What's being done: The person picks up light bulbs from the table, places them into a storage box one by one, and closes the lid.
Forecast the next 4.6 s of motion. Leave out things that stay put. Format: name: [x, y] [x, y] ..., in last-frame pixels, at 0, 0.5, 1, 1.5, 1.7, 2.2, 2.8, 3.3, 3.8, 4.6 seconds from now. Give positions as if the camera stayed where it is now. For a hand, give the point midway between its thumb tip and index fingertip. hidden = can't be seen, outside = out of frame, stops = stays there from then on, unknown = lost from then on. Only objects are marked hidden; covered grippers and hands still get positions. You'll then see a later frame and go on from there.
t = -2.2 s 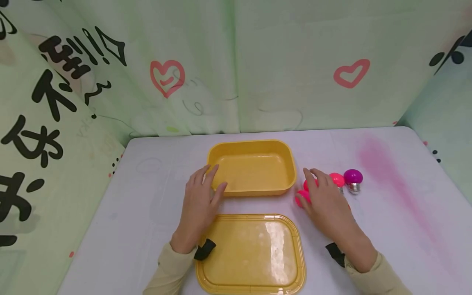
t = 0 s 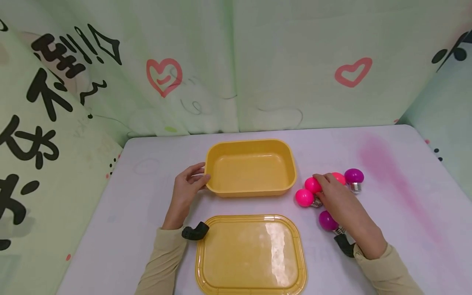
pink light bulb: [313, 185] [314, 184] [312, 178] [306, 172] [304, 170] [292, 166] [277, 166] [268, 165] [266, 167] [265, 169]
right hand: [319, 187] [319, 186] [317, 180] [312, 175] [310, 173] [298, 169] [285, 167] [277, 165] [273, 167] [274, 167]

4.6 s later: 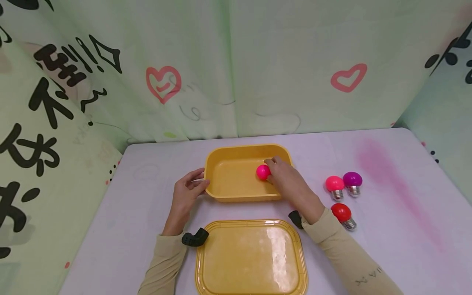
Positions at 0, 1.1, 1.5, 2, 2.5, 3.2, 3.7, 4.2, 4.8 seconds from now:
pink light bulb: [263, 172] [261, 189] stops
pink light bulb: [301, 202] [301, 202] [301, 202] [301, 202] [301, 200] [301, 198] [301, 193] [302, 187] [294, 178]
right hand: [272, 170] [291, 181] [299, 189] [304, 193] [305, 201] [304, 200] [305, 196] [306, 190] [297, 181]

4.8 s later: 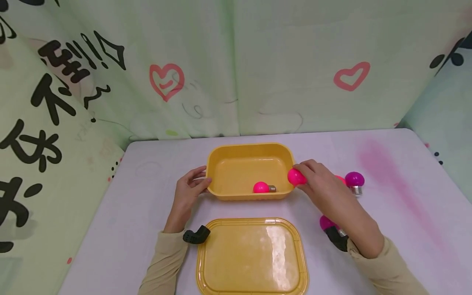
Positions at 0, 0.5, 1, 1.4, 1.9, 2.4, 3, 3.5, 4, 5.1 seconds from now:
pink light bulb: [296, 177] [286, 173] [278, 170] [273, 171] [271, 171] [269, 171] [268, 171] [269, 170] [272, 164] [277, 161]
right hand: [300, 180] [291, 176] [282, 173] [279, 173] [275, 173] [274, 172] [272, 172] [273, 172] [277, 173] [294, 179]

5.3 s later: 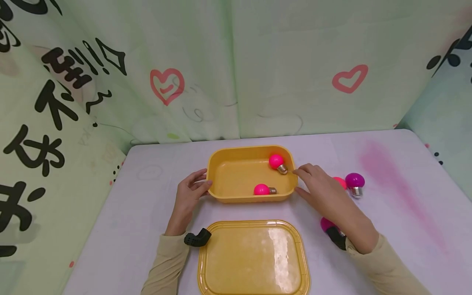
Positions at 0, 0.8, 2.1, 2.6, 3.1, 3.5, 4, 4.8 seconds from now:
red light bulb: hidden hidden [341, 213] [340, 212] [336, 204] [331, 199] [319, 189] [297, 177]
right hand: [299, 182] [318, 194] [335, 212] [335, 213] [332, 207] [329, 199] [316, 190] [296, 180]

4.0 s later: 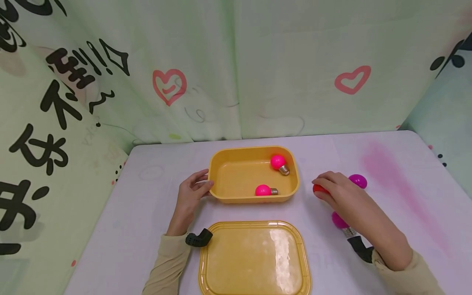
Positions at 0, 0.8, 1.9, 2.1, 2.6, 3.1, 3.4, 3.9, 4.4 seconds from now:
red light bulb: [321, 190] [299, 178] [278, 170] [276, 170] [272, 171] [269, 172] [268, 172] [265, 173] [264, 173]
right hand: [318, 191] [298, 181] [278, 174] [277, 173] [275, 173] [271, 174] [270, 175] [267, 174] [265, 174]

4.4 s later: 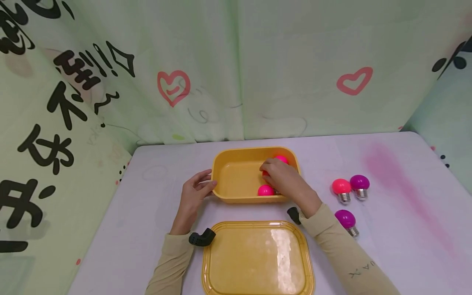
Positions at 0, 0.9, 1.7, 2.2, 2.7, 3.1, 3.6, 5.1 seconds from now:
right hand: [268, 174] [272, 176] [283, 183] [293, 186] [305, 193] [314, 198] [322, 208] [335, 218]

